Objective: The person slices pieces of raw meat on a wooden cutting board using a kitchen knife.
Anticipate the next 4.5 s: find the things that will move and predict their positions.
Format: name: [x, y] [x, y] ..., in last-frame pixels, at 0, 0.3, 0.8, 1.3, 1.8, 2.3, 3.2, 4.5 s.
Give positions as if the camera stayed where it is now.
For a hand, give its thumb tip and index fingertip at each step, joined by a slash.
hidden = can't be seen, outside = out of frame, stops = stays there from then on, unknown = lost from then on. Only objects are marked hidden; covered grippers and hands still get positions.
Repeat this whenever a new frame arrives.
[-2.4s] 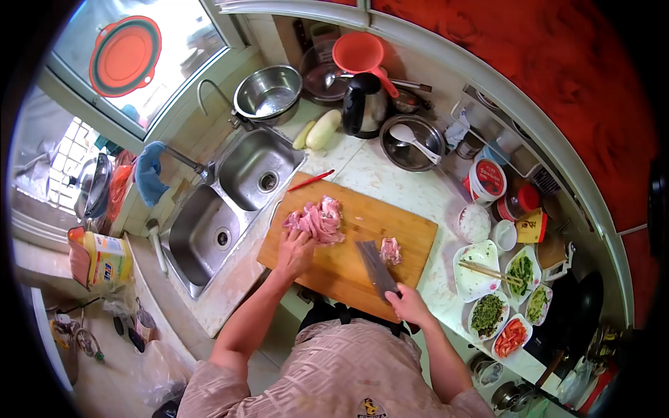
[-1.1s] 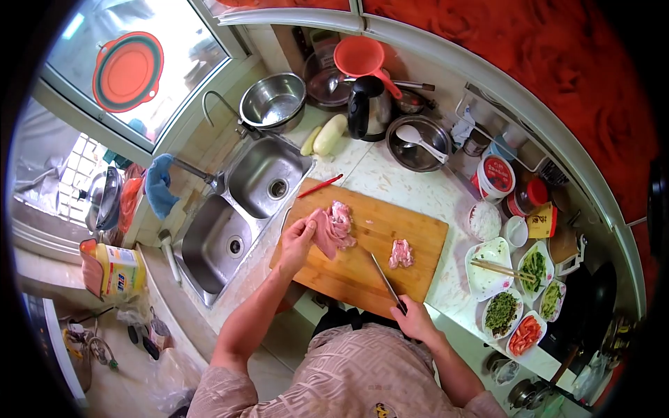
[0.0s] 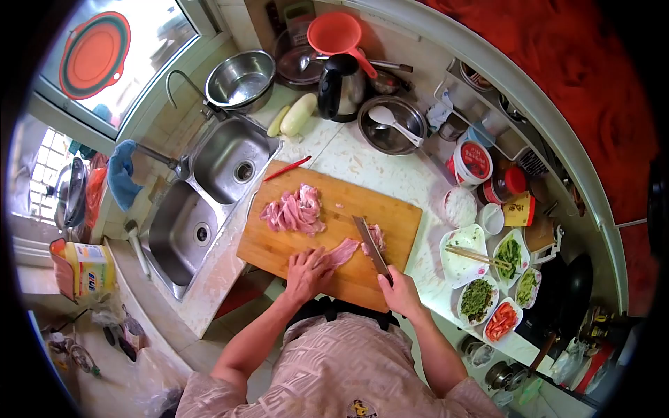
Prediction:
steel cleaver with dark handle: [373, 251] [374, 255] [357, 263] [364, 251] [350, 253] [353, 257] [366, 257] [353, 265]
left hand: [328, 268]/[329, 258] [346, 260]/[352, 243] [343, 261]/[348, 254] [343, 260]/[350, 249] [342, 261]/[346, 253] [340, 261]/[344, 254] [337, 258]/[344, 247] [338, 260]/[339, 254]
right hand: [379, 276]/[387, 276] [380, 283]/[387, 279] [370, 295]/[376, 282] [374, 281]/[379, 269] [366, 283]/[371, 269] [370, 286]/[376, 280] [375, 285]/[381, 277] [368, 293]/[374, 285]

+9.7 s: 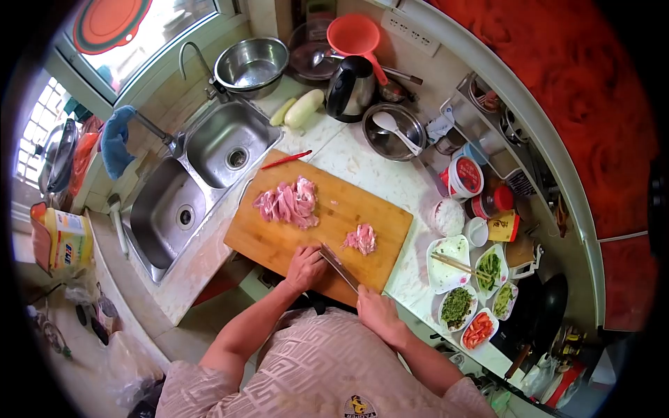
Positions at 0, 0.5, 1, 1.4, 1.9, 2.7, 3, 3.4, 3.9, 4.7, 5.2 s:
steel cleaver with dark handle: [342, 271] [339, 270] [344, 264] [333, 261] [330, 263] [346, 257] [334, 268] [351, 261] [331, 257] [330, 263] [337, 257]
right hand: [360, 300]/[364, 296] [360, 297]/[364, 293] [361, 291]/[365, 288] [352, 287]/[356, 283] [348, 289]/[353, 287] [358, 285]/[362, 283] [353, 292]/[357, 289] [365, 286]/[369, 283] [350, 281]/[354, 279] [350, 288]/[354, 284] [351, 282]/[360, 283]

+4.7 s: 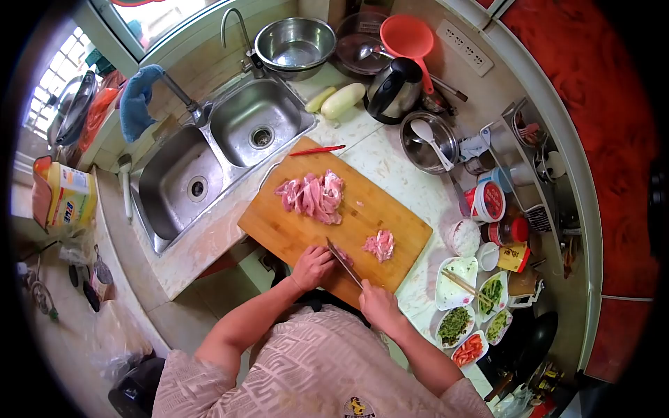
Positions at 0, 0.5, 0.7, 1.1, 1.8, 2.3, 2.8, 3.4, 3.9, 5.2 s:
steel cleaver with dark handle: [346, 264] [356, 260] [351, 269] [367, 267] [355, 262] [357, 263] [352, 266] [372, 258] [402, 251] [351, 261]
right hand: [362, 293]/[366, 289] [366, 287]/[374, 289] [365, 294]/[370, 295] [376, 291]/[382, 292] [367, 288]/[371, 287] [372, 282]/[378, 280] [369, 287]/[375, 288] [379, 276]/[383, 287] [406, 270]/[407, 280] [365, 283]/[368, 281]

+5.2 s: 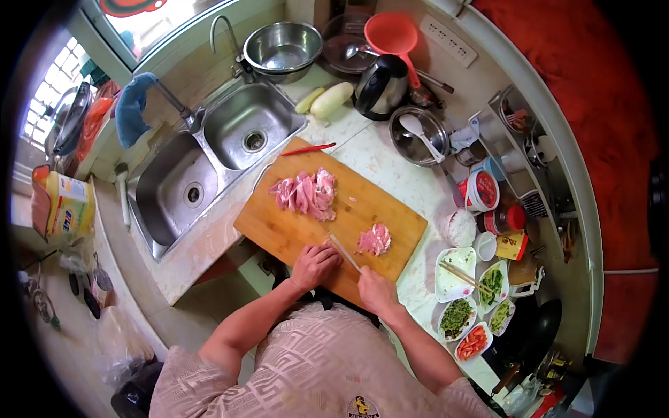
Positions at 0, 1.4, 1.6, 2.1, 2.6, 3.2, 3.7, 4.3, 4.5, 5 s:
steel cleaver with dark handle: [347, 256] [342, 267] [335, 260] [340, 268] [351, 257] [333, 262] [342, 259] [364, 257] [340, 268] [332, 258]
left hand: [334, 263]/[338, 256] [326, 263]/[330, 258] stops
right hand: [361, 277]/[365, 276] [358, 296]/[363, 293] [352, 286]/[356, 283] [359, 296]/[362, 292] [360, 280]/[363, 278] [350, 290]/[355, 286] [359, 286]/[363, 284] [375, 283]/[379, 280] [358, 296]/[361, 293] [350, 285]/[354, 282]

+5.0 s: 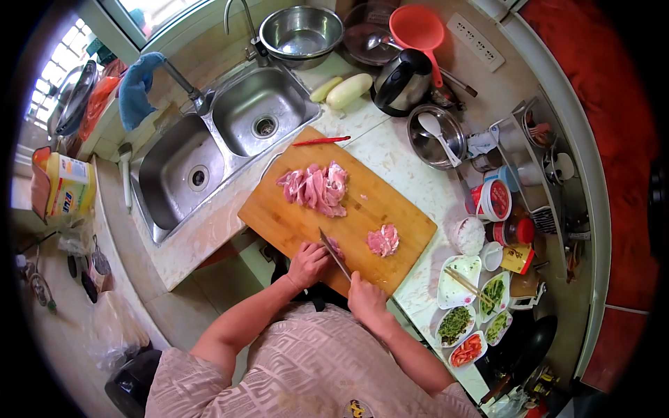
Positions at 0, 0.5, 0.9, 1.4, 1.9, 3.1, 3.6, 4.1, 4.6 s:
steel cleaver with dark handle: [338, 257] [345, 270] [334, 255] [343, 267] [343, 256] [332, 252] [343, 264] [340, 265] [364, 247]
right hand: [354, 286]/[358, 283] [361, 299]/[364, 296] [350, 282]/[354, 281] [360, 296]/[364, 294] [357, 282]/[362, 280] [348, 278]/[352, 274] [358, 288]/[362, 286] [359, 295]/[362, 290] [370, 274]/[374, 273]

